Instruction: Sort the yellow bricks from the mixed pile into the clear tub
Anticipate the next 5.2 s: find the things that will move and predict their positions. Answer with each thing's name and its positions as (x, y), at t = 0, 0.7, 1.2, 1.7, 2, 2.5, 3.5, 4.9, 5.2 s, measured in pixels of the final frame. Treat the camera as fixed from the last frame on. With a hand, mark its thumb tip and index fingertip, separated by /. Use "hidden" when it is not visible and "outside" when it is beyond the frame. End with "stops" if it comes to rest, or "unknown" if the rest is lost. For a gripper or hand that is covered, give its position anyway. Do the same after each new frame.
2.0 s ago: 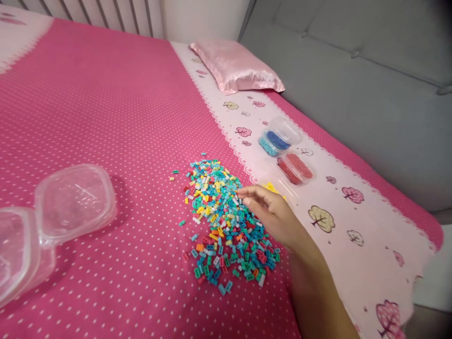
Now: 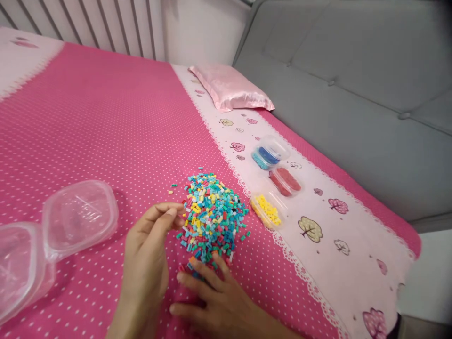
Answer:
left hand: (177, 208)/(179, 207) (172, 207)/(172, 200) (193, 209)/(187, 201) (197, 209)/(201, 198) (198, 206)/(208, 197) (202, 213)/(214, 207) (210, 238)/(207, 212) (218, 219)/(210, 205) (214, 217)/(208, 204)
right hand: (192, 326)/(177, 301) (191, 201)/(189, 197) (226, 188)/(223, 185) (220, 190)/(214, 189) (226, 184)/(216, 190) (237, 206)/(222, 201) (221, 249)/(208, 203) unknown

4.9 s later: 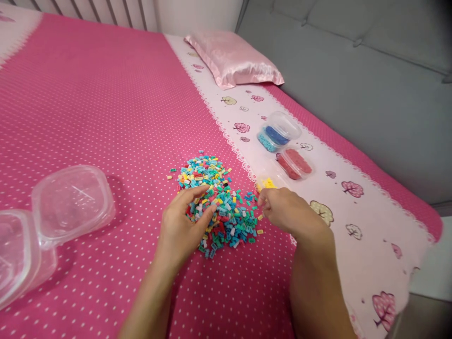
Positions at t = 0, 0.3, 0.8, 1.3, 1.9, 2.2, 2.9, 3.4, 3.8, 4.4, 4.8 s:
handful of yellow bricks: hidden hidden hidden hidden hidden hidden (181, 221) (170, 217) (173, 217) (194, 221) (192, 216)
left hand: (217, 204)/(209, 189) (214, 203)/(207, 188) (210, 203)/(206, 189) (209, 202)/(205, 189) (209, 201)/(205, 190) (194, 191)/(201, 189) (177, 191)/(198, 181) (152, 187)/(178, 177) (156, 186)/(182, 176) (175, 185)/(211, 179) (170, 186)/(207, 179)

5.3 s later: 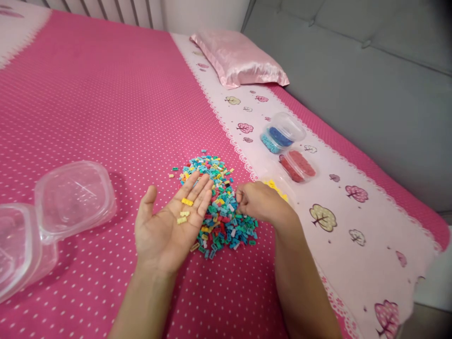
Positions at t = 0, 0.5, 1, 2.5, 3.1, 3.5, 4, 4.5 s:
handful of yellow bricks: (184, 212) (185, 212) (185, 212) (186, 213) (187, 212) (186, 212) (187, 213) (198, 211)
left hand: (159, 185)/(197, 174) (159, 184)/(195, 175) (160, 185)/(197, 175) (166, 190)/(188, 183) (166, 190)/(187, 185) (166, 191)/(186, 186) (166, 191)/(188, 185) (176, 185)/(211, 181)
right hand: (244, 210)/(240, 205) (242, 216)/(236, 208) (247, 206)/(239, 203) (235, 194)/(223, 189) (240, 198)/(226, 189) (239, 198)/(227, 192) (240, 187)/(234, 185) (221, 193)/(214, 188)

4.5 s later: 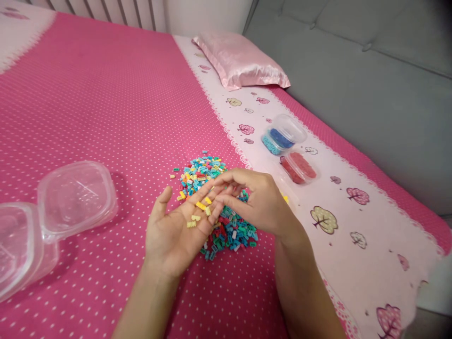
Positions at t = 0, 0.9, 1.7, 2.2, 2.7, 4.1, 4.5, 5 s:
handful of yellow bricks: (199, 212) (183, 210) (192, 211) (189, 211) (176, 215) (164, 216) (148, 217) (152, 218)
left hand: (178, 186)/(212, 181) (162, 190)/(182, 187) (171, 187)/(202, 181) (168, 190)/(191, 184) (164, 195)/(173, 196) (169, 198)/(166, 201) (150, 197)/(144, 200) (154, 197)/(148, 201)
right hand: (222, 194)/(215, 189) (232, 204)/(222, 200) (225, 197)/(214, 193) (229, 189)/(217, 182) (218, 206)/(211, 204) (208, 230)/(198, 232) (174, 254)/(179, 260) (217, 201)/(211, 208)

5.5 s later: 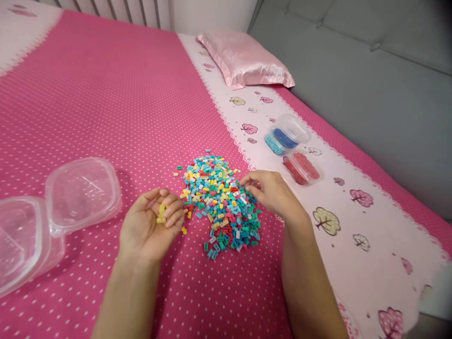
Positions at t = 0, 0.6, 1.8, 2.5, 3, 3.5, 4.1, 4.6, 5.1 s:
handful of yellow bricks: (162, 214) (166, 213) (200, 214) (185, 213) (185, 212) (190, 212) (192, 213) (188, 213) (196, 214)
left hand: (164, 195)/(159, 198) (169, 195)/(163, 199) (194, 194)/(215, 188) (182, 195)/(188, 194) (181, 196)/(187, 196) (186, 195)/(198, 188) (187, 195)/(198, 189) (184, 196)/(188, 194) (190, 195)/(205, 188)
right hand: (249, 187)/(239, 186) (238, 204)/(230, 202) (229, 194)/(218, 191) (253, 195)/(243, 201) (240, 193)/(230, 190) (235, 189)/(228, 186) (233, 183)/(224, 180) (232, 192)/(225, 191) (219, 191)/(210, 191)

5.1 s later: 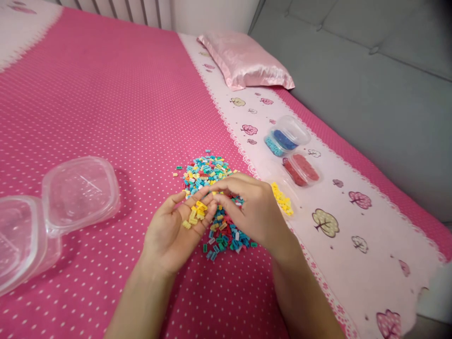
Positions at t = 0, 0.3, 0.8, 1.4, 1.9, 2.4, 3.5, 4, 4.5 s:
handful of yellow bricks: (196, 215) (199, 212) (189, 212) (193, 211) (196, 212) (187, 213) (197, 213) (190, 211) (190, 211)
left hand: (190, 196)/(205, 189) (191, 195)/(207, 188) (182, 196)/(192, 193) (187, 196)/(202, 188) (188, 196)/(203, 189) (182, 197)/(190, 195) (190, 197)/(205, 187) (183, 197)/(193, 191) (182, 197)/(193, 192)
right hand: (220, 192)/(210, 192) (222, 191)/(207, 183) (223, 195)/(219, 187) (232, 184)/(226, 179) (229, 183)/(222, 181) (219, 192)/(216, 189) (232, 183)/(221, 179) (238, 205)/(229, 199) (242, 207)/(238, 203)

